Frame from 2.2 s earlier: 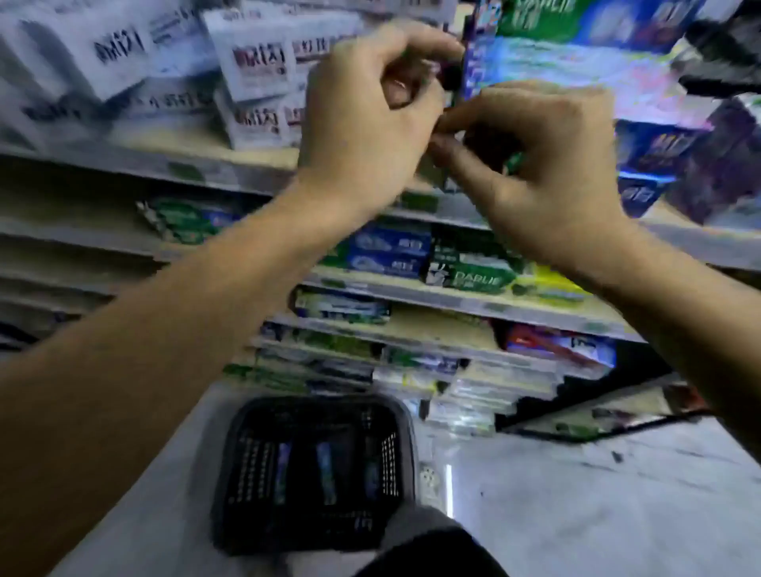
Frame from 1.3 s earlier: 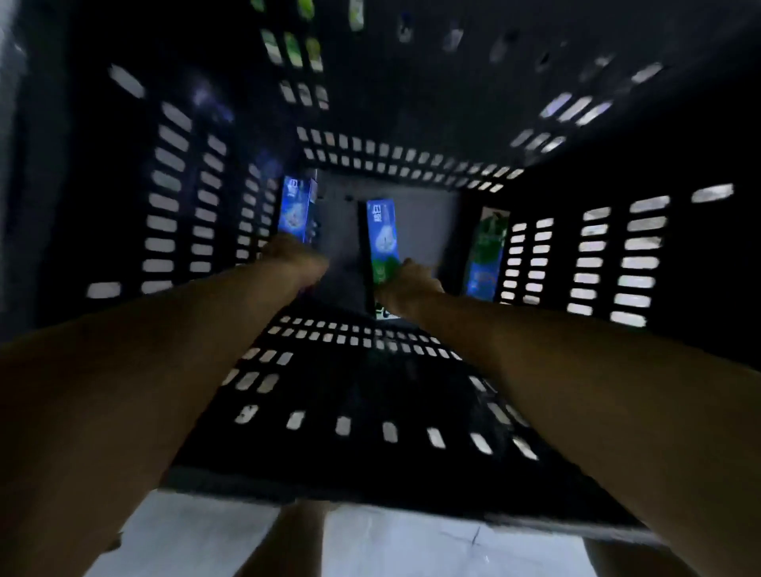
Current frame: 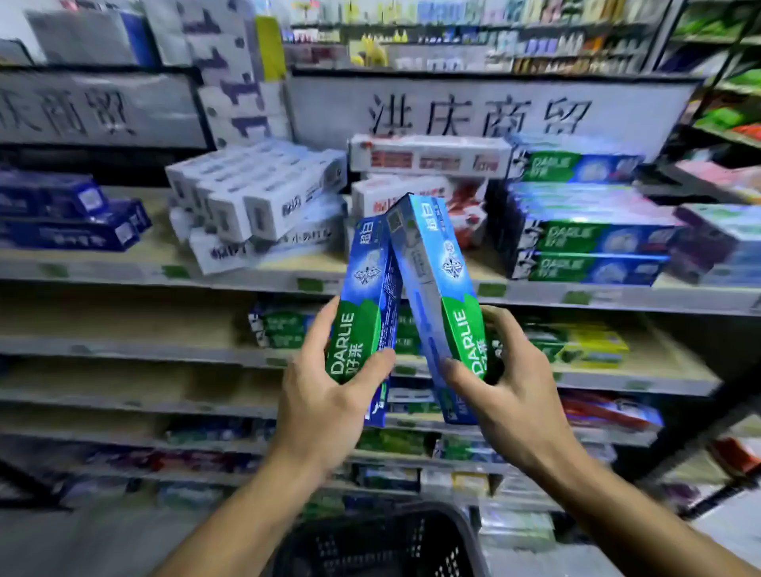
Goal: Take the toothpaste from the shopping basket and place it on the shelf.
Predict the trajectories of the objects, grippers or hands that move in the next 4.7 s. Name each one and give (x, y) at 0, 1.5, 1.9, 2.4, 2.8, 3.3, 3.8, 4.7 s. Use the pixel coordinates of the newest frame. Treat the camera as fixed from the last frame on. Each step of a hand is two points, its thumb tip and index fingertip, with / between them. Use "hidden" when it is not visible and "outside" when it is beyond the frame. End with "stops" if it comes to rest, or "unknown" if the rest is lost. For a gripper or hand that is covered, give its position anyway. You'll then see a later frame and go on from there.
green and blue Darlie toothpaste box: (365, 315) (576, 134) (578, 135) (611, 149) (605, 170) (589, 160) stops
green and blue Darlie toothpaste box: (442, 306) (626, 188) (630, 180) (661, 173) (685, 120) (638, 112) (632, 168) (602, 170)
left hand: (394, 351)/(368, 300) (597, 115)/(565, 125) (568, 128)/(585, 112) (600, 141)/(608, 115) (628, 119)/(618, 119) (638, 115)/(623, 98) (613, 135)/(604, 101) (580, 169)/(560, 140)
right hand: (445, 365)/(451, 328) (667, 207)/(652, 163) (663, 174)/(657, 139) (709, 184)/(693, 134) (721, 69)/(753, 15) (663, 119)/(653, 62) (661, 184)/(643, 158) (612, 183)/(624, 143)

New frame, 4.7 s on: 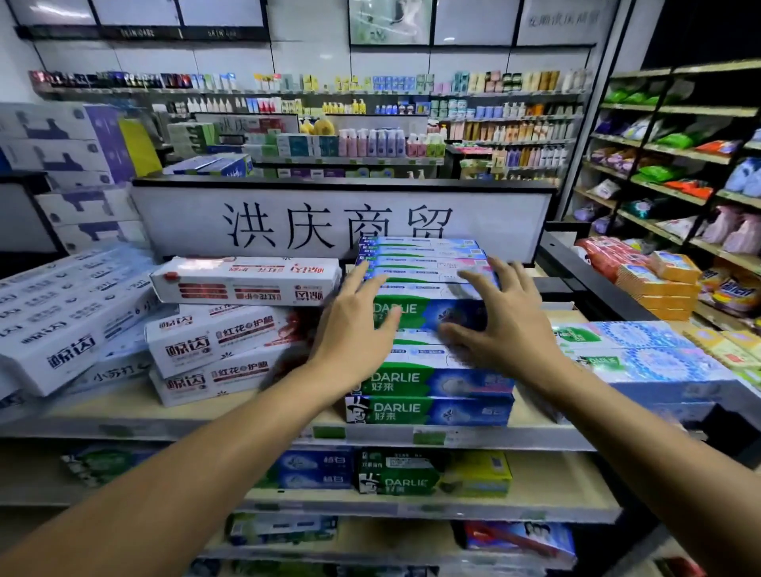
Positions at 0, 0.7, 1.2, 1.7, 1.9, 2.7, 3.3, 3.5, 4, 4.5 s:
green and blue Darlie toothpaste box: hidden outside outside outside outside (316, 401) (432, 313) (434, 290) (462, 240) (441, 275)
left hand: (401, 308)/(386, 273) outside unknown
right hand: (439, 322)/(456, 273) outside unknown

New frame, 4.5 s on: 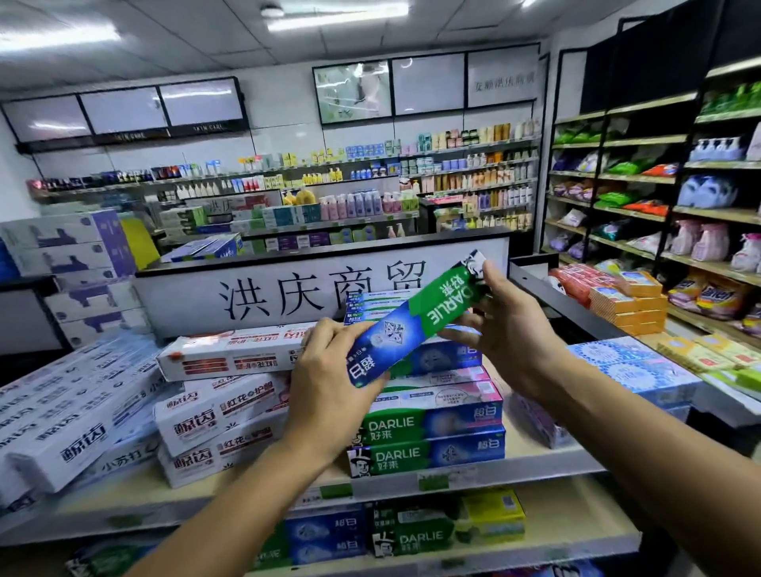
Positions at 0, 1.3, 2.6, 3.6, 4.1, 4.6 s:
green and blue Darlie toothpaste box: (416, 319) (404, 349) (426, 382) stops
left hand: (386, 377)/(368, 323) (373, 337)/(356, 306) (396, 412)/(374, 363) (405, 418)/(383, 361) (206, 415)/(191, 386) (226, 424)/(205, 367)
right hand: (476, 266)/(449, 285) (403, 354)/(378, 298) (386, 303)/(391, 299) (432, 290)/(431, 300) (259, 369)/(261, 316) (268, 376)/(263, 330)

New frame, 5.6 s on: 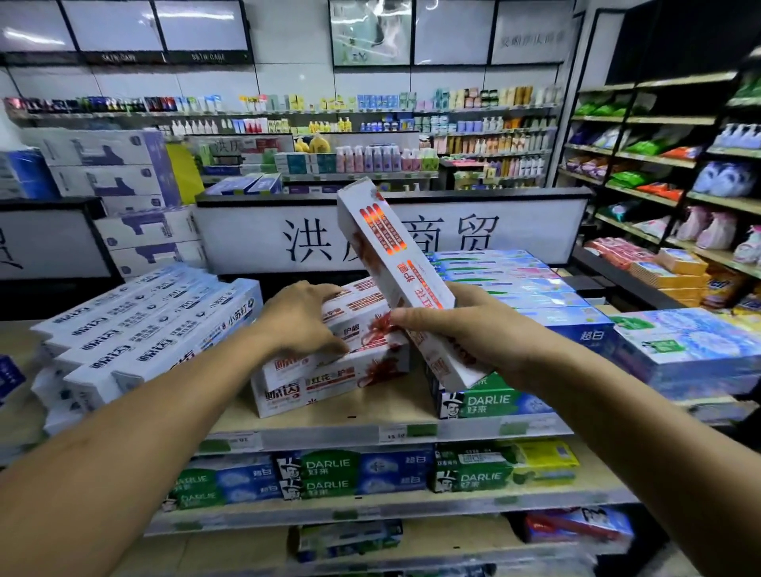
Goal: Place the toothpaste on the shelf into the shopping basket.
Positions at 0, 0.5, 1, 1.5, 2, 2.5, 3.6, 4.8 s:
white and red toothpaste box: (410, 283) (327, 402) outside outside outside hidden hidden hidden
pair of white and red toothpaste boxes: (335, 327) (231, 459) outside outside outside outside stops
pair of white and red toothpaste boxes: hidden hidden hidden hidden hidden hidden (345, 312) (197, 383)
pair of white and red toothpaste boxes: hidden hidden hidden hidden hidden hidden (325, 370) outside
left hand: (352, 347)/(345, 287) (262, 474)/(242, 396) outside outside outside outside (332, 328)/(333, 296) (168, 487)/(163, 368)
right hand: (395, 323)/(395, 317) (320, 477)/(327, 420) outside outside outside outside (346, 377)/(323, 325) outside/(193, 467)

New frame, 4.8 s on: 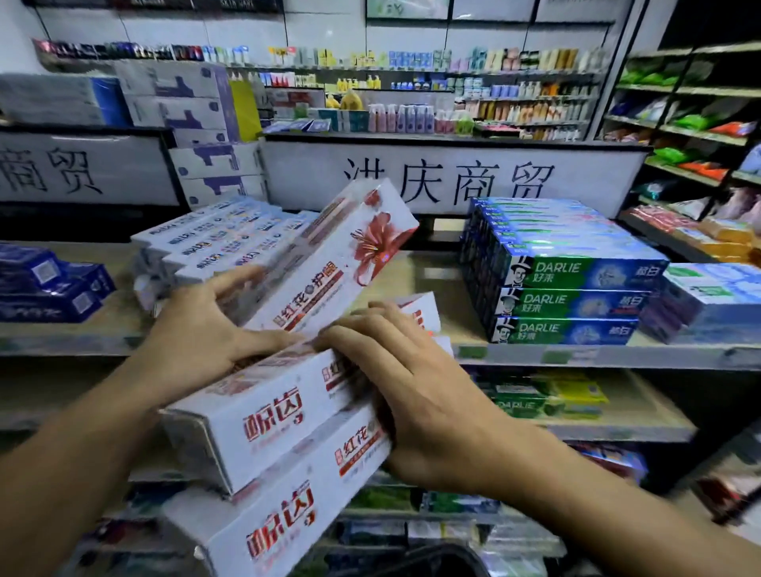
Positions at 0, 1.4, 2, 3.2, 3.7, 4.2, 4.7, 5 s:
black plastic shopping basket: (410, 563) (410, 563) (410, 563) outside outside outside outside outside
pair of white and red toothpaste boxes: (319, 268) outside outside stops
pair of white and red toothpaste boxes: (303, 422) outside outside outside stops
left hand: (306, 340)/(277, 262) outside outside outside outside outside outside outside
right hand: (338, 411)/(325, 327) outside outside outside outside outside outside outside

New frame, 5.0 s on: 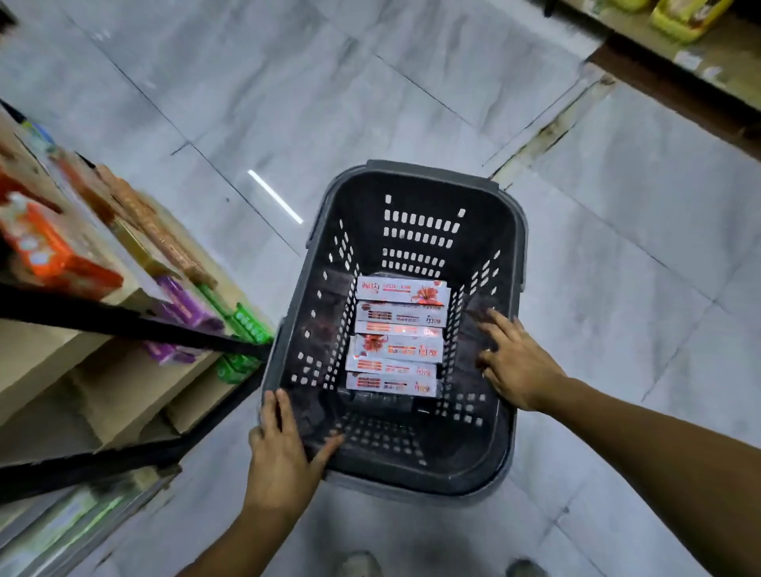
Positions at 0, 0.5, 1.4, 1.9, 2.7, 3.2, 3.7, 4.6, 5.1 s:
black plastic shopping basket: (398, 327) (359, 161) (177, 16) outside outside outside outside outside outside
pair of white and red toothpaste boxes: (391, 376) (391, 376) (391, 376) (391, 376) (391, 376) (391, 376) (391, 376) (391, 376) outside
left hand: (340, 433)/(274, 390) (356, 236)/(291, 233) (214, 45)/(162, 75) (101, 10)/(59, 47) outside outside outside outside outside
right hand: (477, 364)/(473, 358) (428, 161)/(435, 117) (253, 11)/outside outside outside outside outside outside outside

